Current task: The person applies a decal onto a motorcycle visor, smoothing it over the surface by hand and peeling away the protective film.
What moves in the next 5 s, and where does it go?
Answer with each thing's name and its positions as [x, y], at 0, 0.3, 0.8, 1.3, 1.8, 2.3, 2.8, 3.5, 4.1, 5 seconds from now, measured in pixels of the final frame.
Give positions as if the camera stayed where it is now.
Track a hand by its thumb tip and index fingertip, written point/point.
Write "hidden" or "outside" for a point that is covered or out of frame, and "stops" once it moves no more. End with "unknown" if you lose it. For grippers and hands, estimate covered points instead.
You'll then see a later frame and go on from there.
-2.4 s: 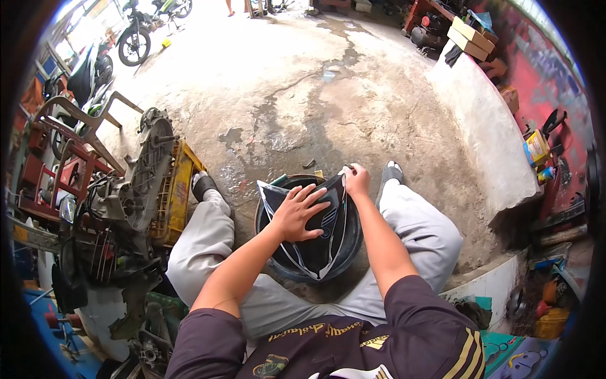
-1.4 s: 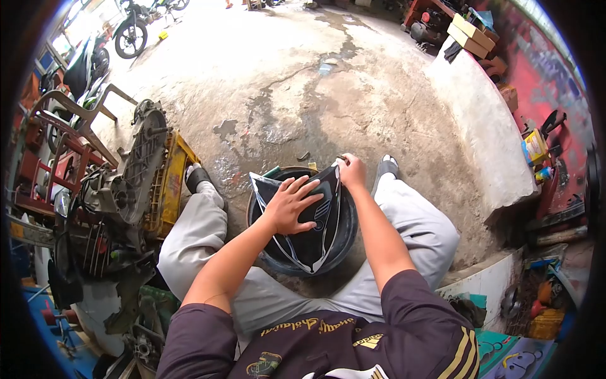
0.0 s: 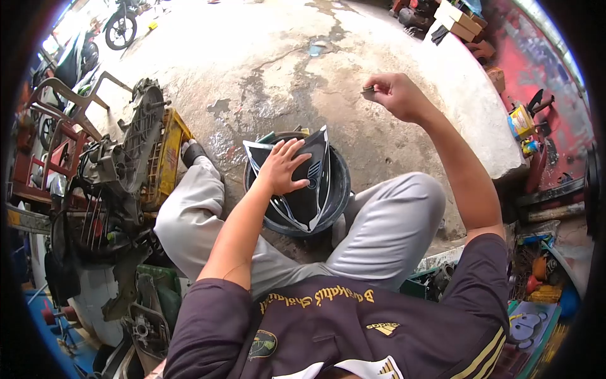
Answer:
black V-shaped motorcycle visor panel with blue and white decals: [297, 180] [298, 178] [300, 172] [300, 166] [299, 165] [299, 164] hidden hidden [298, 164] hidden
small dark piece of sandpaper: [368, 91] [364, 112] hidden hidden hidden hidden hidden hidden hidden hidden
right hand: [367, 95]/[367, 91] [365, 119]/[358, 117] [358, 118]/[353, 116] [327, 122]/[328, 121] [327, 127]/[325, 125] stops

